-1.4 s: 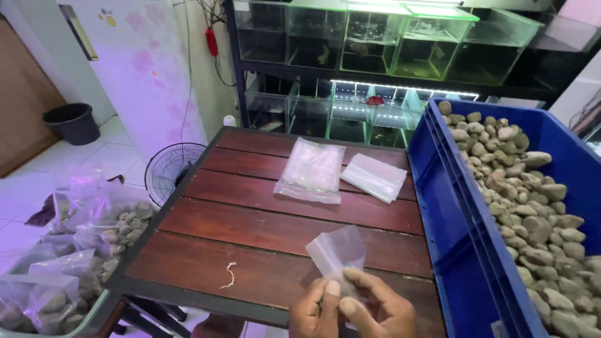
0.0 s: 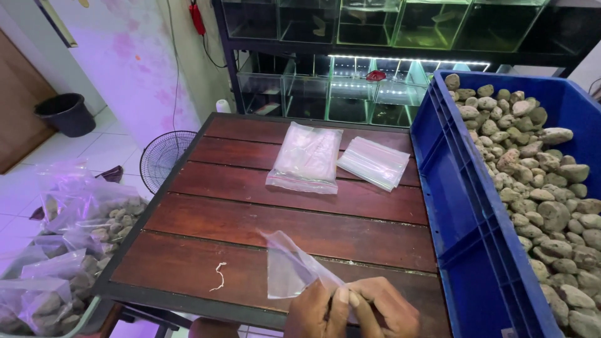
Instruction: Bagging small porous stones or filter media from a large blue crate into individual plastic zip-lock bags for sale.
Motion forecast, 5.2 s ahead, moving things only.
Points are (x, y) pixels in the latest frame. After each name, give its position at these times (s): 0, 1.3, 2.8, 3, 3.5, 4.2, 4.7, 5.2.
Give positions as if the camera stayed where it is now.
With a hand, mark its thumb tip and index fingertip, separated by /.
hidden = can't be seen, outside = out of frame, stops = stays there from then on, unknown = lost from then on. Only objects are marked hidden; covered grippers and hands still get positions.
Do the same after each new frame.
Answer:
clear zip-lock bag: (302, 270) (295, 264) (406, 244) (466, 240) (448, 183) (448, 173) (453, 179) (454, 192)
handful of porous stones: hidden hidden hidden hidden hidden (469, 101) (477, 122) (496, 141)
left hand: (342, 292)/(339, 300) (334, 282)/(322, 291) (474, 316)/(455, 279) (482, 225)/(456, 211) (460, 162)/(433, 155) (452, 156)/(428, 152) (457, 164)/(432, 158) (464, 177)/(435, 166)
right hand: (355, 294)/(341, 296) (362, 276)/(369, 287) (478, 304)/(463, 258) (503, 221)/(483, 193) (461, 116)/(476, 84) (446, 103)/(466, 98) (452, 117)/(472, 131) (477, 150)/(505, 153)

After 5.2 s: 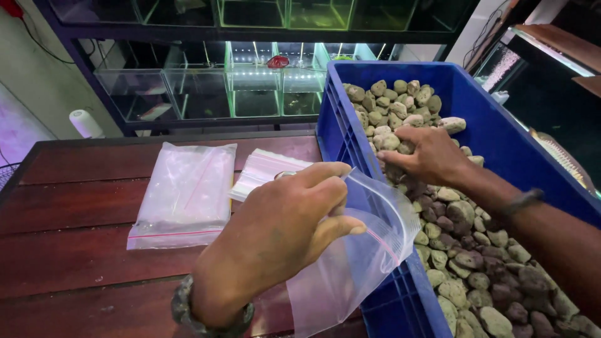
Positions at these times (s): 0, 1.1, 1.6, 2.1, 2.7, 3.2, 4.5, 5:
clear zip-lock bag: (352, 255) (343, 277) (360, 256) (342, 256) (357, 238) (360, 240) (357, 238) (355, 240)
handful of porous stones: (396, 143) (385, 193) (379, 183) (327, 274) (326, 272) (328, 275) (323, 272) (322, 274)
handful of porous stones: hidden hidden hidden hidden hidden (373, 126) (374, 145) (374, 172)
left hand: (363, 230)/(325, 218) (366, 235)/(352, 213) (374, 238)/(370, 215) (353, 247)/(327, 235) (353, 240)/(331, 231) (350, 240)/(330, 227) (349, 227)/(331, 233) (356, 228)/(334, 233)
right hand: (380, 155)/(407, 156) (368, 218)/(380, 206) (357, 207)/(338, 193) (343, 222)/(332, 203) (354, 124)/(357, 87) (348, 131)/(356, 128) (376, 152)/(356, 157) (346, 147)/(350, 174)

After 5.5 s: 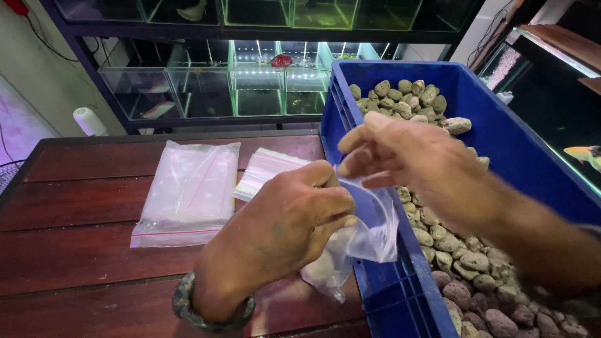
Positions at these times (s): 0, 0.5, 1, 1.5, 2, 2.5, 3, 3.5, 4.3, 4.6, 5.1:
clear zip-lock bag: (357, 237) (347, 238) (354, 220) (352, 222) (354, 223) (352, 236) (348, 219) (351, 220) (352, 219) (353, 220) (349, 224)
handful of porous stones: hidden hidden hidden (394, 169) (426, 126) (360, 175) hidden hidden hidden hidden hidden
handful of porous stones: hidden hidden hidden hidden hidden hidden hidden hidden (399, 146) (393, 120) (367, 183)
left hand: (353, 218)/(345, 226) (347, 220)/(336, 221) (353, 217)/(340, 223) (349, 231)/(331, 234) (351, 223)/(334, 232) (343, 220)/(338, 233) (342, 214)/(328, 225) (345, 216)/(331, 226) (344, 216)/(333, 227) (346, 216)/(335, 223) (341, 216)/(332, 223)
right hand: (372, 120)/(338, 173) (394, 182)/(384, 195) (375, 181)/(379, 159) (376, 178)/(377, 157) (432, 65)/(408, 114) (352, 128)/(342, 180) (388, 116)/(389, 130) (366, 175)/(374, 164) (384, 138)/(395, 150) (400, 68)/(391, 100) (353, 160)/(351, 189)

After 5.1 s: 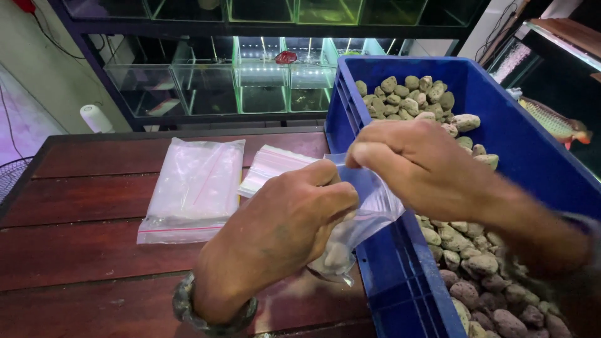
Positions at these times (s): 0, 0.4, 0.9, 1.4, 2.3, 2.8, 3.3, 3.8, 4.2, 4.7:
clear zip-lock bag: (355, 220) (323, 230) (279, 260) outside outside outside outside outside outside outside
left hand: (346, 212)/(337, 219) (296, 234)/(307, 208) (228, 243)/(216, 245) outside outside outside outside outside outside outside
right hand: (359, 155)/(357, 185) (360, 239)/(373, 246) (364, 227)/(366, 229) outside outside/(246, 329) (291, 329)/(289, 318) outside/(267, 335) outside outside outside

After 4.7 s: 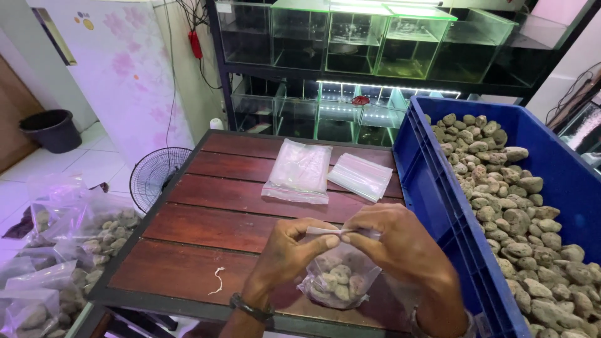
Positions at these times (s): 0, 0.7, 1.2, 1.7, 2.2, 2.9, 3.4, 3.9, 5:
clear zip-lock bag: (338, 268) (341, 263) (340, 257) (351, 237) (331, 241) (67, 171) (10, 186) (26, 215) (44, 188)
left hand: (337, 238)/(341, 235) (314, 226)/(320, 229) (312, 220)/(318, 225) (325, 269)/(305, 234) (322, 250)/(306, 231) (37, 200)/(53, 209) outside/(9, 205) (53, 248)/(12, 248) (71, 211)/(55, 201)
right hand: (340, 238)/(342, 235) (374, 235)/(377, 236) (383, 235)/(388, 232) (364, 221)/(357, 218) (341, 237)/(337, 213) (94, 164)/(94, 171) (14, 185)/(30, 184) (27, 215)/(39, 217) (212, 186)/(214, 184)

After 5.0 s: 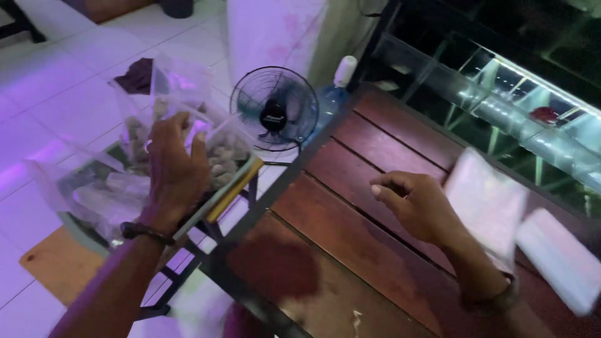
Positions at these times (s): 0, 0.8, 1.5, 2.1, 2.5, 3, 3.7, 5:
clear zip-lock bag: hidden (543, 245) (571, 295) outside outside outside outside outside
left hand: (200, 141)/(186, 119) (571, 322)/(552, 298) (574, 266)/(514, 269) (573, 315)/(542, 300) outside outside outside outside
right hand: (374, 188)/(371, 182) (549, 267)/(546, 266) (600, 307)/(586, 310) (540, 281)/(538, 273) (564, 297)/(564, 301) outside outside outside

